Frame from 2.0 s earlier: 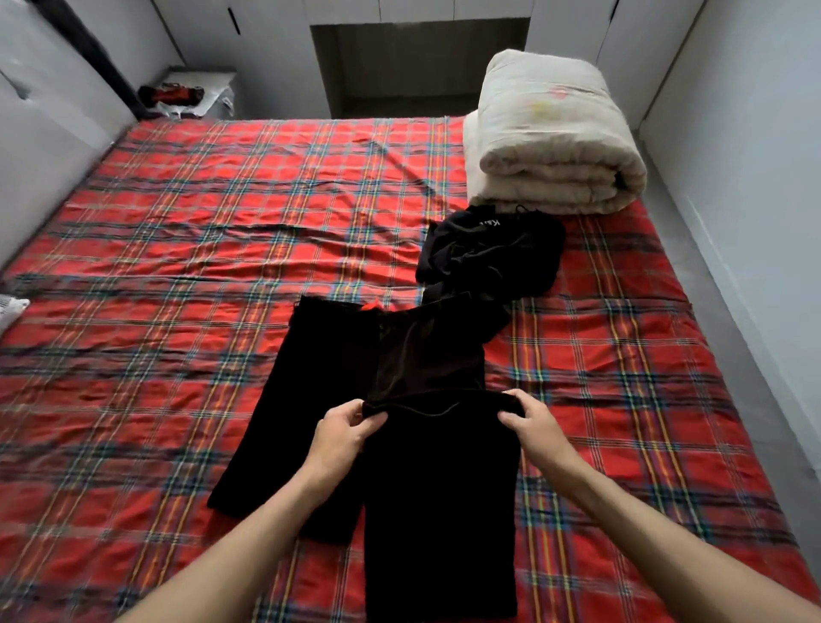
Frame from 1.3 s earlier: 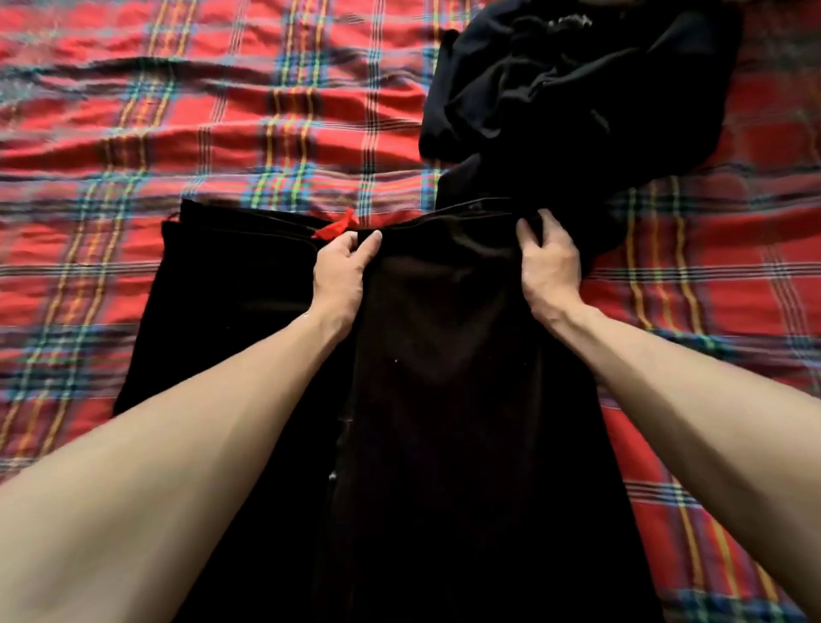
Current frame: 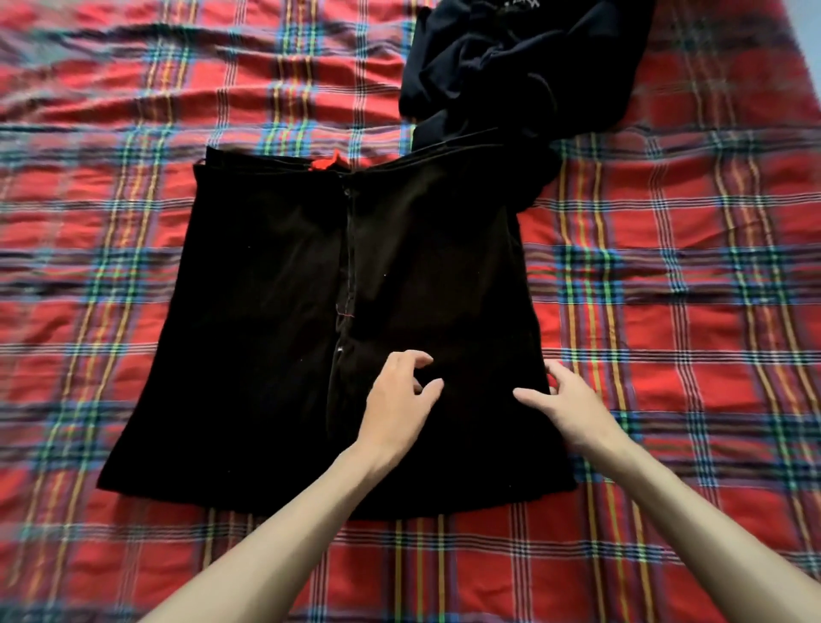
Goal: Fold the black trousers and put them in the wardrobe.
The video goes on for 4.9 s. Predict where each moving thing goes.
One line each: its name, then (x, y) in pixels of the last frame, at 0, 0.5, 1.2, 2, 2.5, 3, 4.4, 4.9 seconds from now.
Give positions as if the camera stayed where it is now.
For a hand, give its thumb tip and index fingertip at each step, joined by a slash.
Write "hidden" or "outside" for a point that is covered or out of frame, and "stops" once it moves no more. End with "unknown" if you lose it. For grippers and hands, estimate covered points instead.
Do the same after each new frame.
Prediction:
black trousers: (353, 328) (295, 320) (269, 324) (280, 340) (280, 334) (237, 416) (228, 393) (250, 501)
left hand: (438, 378)/(431, 358) (133, 321)/(207, 324) (129, 411)/(116, 426) (194, 169)/(164, 170) (211, 201)/(208, 209) (55, 452)/(98, 405) (97, 366)/(113, 364) (104, 593)/(113, 533)
right hand: (508, 393)/(514, 369) (206, 365)/(218, 297) (289, 400)/(299, 356) (273, 274)/(287, 218) (285, 198)/(304, 191) (295, 465)/(257, 439) (263, 375)/(263, 360) (342, 512)/(315, 500)

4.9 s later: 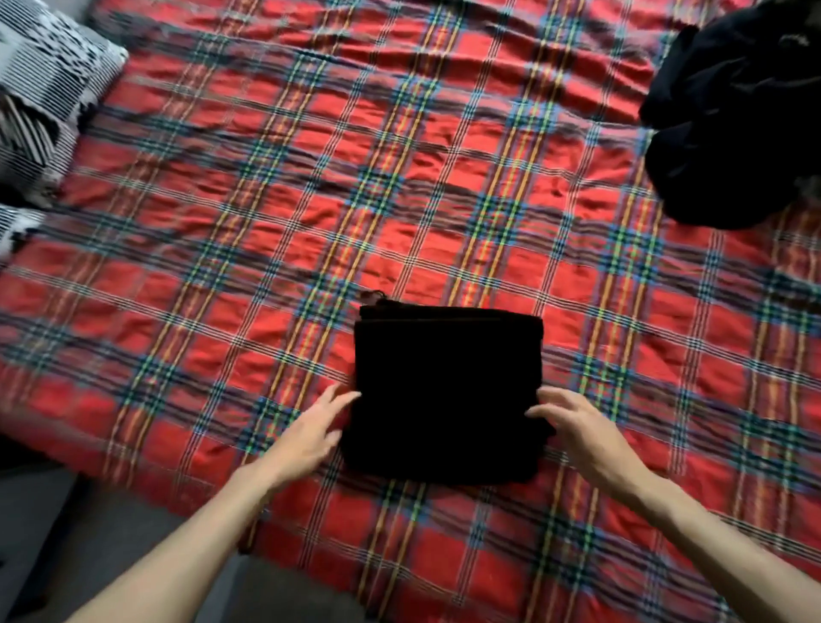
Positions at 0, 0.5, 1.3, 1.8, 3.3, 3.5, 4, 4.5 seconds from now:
left hand: (353, 414)/(358, 378) (393, 349)/(372, 368) unknown
right hand: (548, 416)/(527, 402) (494, 355)/(507, 357) unknown

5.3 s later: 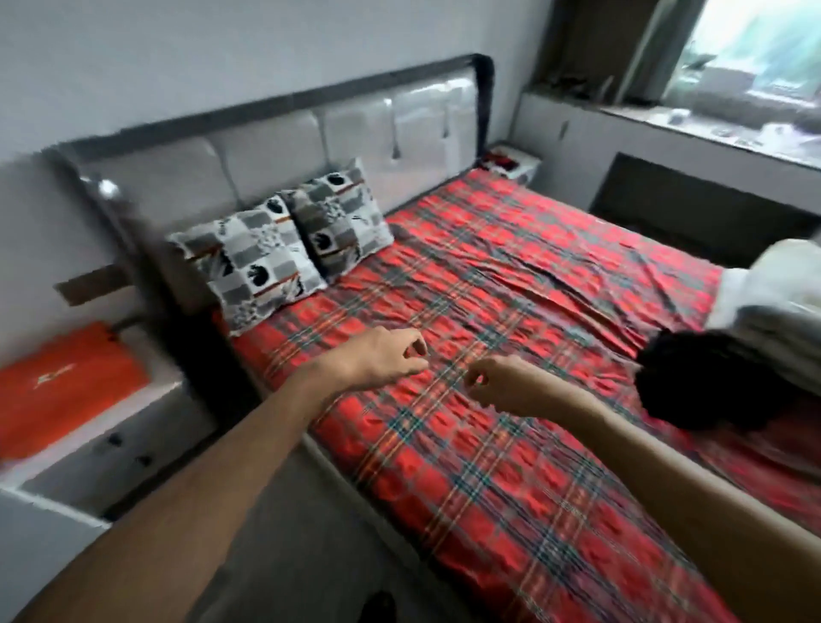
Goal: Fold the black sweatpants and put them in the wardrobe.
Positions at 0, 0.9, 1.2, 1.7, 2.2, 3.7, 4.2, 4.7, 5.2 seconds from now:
black K&K sweatpants: (712, 382) (712, 382) (712, 382) (721, 388) (782, 349) (668, 440) (657, 492) (686, 474) (763, 331)
left hand: (429, 362)/(424, 355) (659, 414)/(648, 382) (617, 436)/(614, 393) (607, 444)/(608, 398) (702, 354)/(677, 363) (596, 330)/(599, 329) (547, 462)/(562, 440) (621, 426)/(628, 429) (818, 213)/outside
right hand: (473, 389)/(472, 394) (740, 457)/(730, 436) (691, 437)/(700, 418) (712, 400)/(728, 404) (820, 345)/outside (765, 488)/(760, 484) (569, 485)/(596, 473) (604, 451)/(634, 463) outside

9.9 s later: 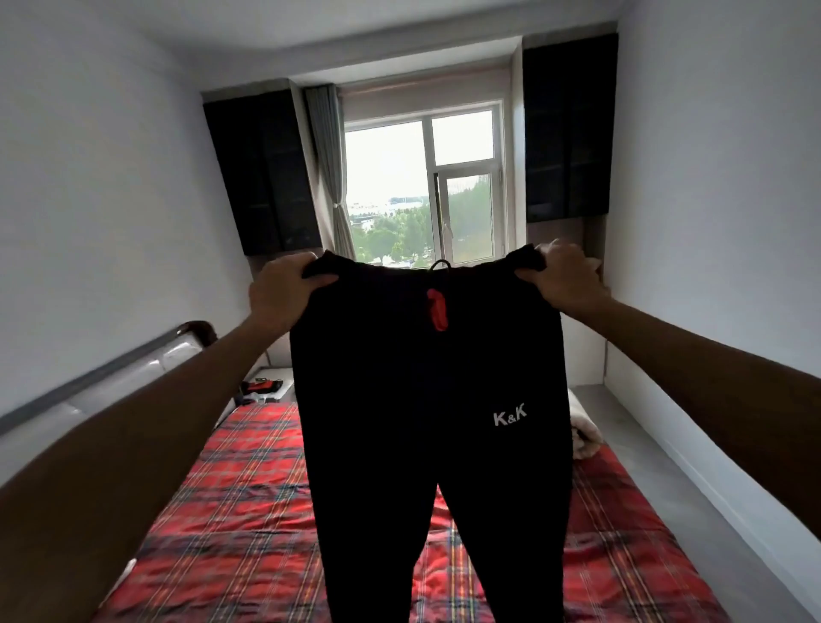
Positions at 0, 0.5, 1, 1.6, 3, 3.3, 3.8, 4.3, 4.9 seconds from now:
black K&K sweatpants: (436, 456) outside hidden outside outside outside outside outside outside
left hand: (332, 268)/(324, 270) (233, 294)/(234, 293) outside (265, 472)/(261, 479) outside outside outside outside/(454, 610) (445, 597)/(435, 580)
right hand: (518, 264)/(535, 260) (510, 293)/(537, 273) (375, 529)/(490, 413) (483, 452)/(490, 440) outside outside outside (510, 582)/(514, 594) (471, 590)/(479, 583)

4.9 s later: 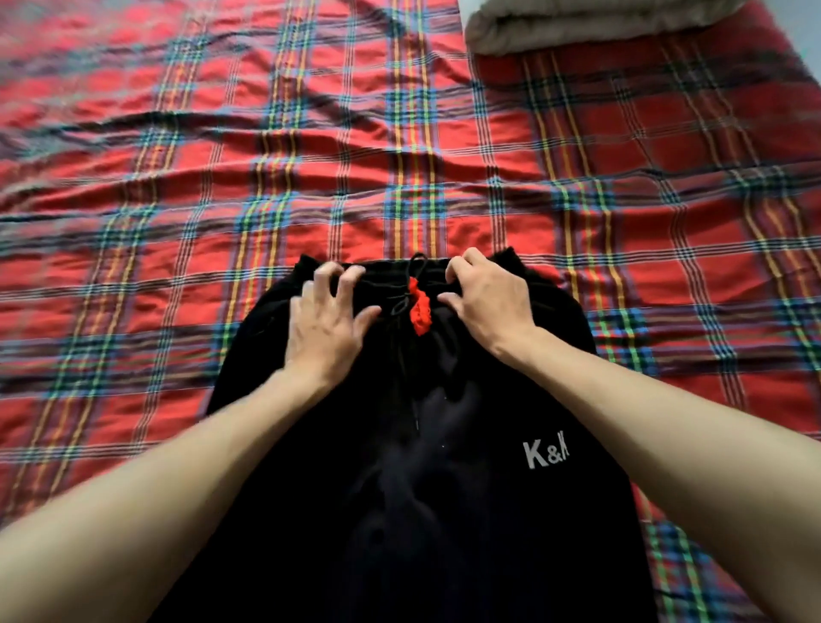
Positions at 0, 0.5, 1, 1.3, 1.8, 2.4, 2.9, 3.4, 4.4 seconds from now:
black K&K sweatpants: (417, 488) (410, 493) (403, 530) (396, 559) (396, 559) (383, 546) (388, 557) (384, 585) outside
left hand: (381, 312)/(360, 282) (354, 260)/(338, 257) (345, 266)/(328, 250) (370, 340)/(361, 293) outside/(405, 599) outside outside outside unknown
right hand: (439, 296)/(456, 281) (453, 249)/(465, 252) (481, 290)/(480, 254) (521, 320)/(538, 285) outside outside outside outside unknown

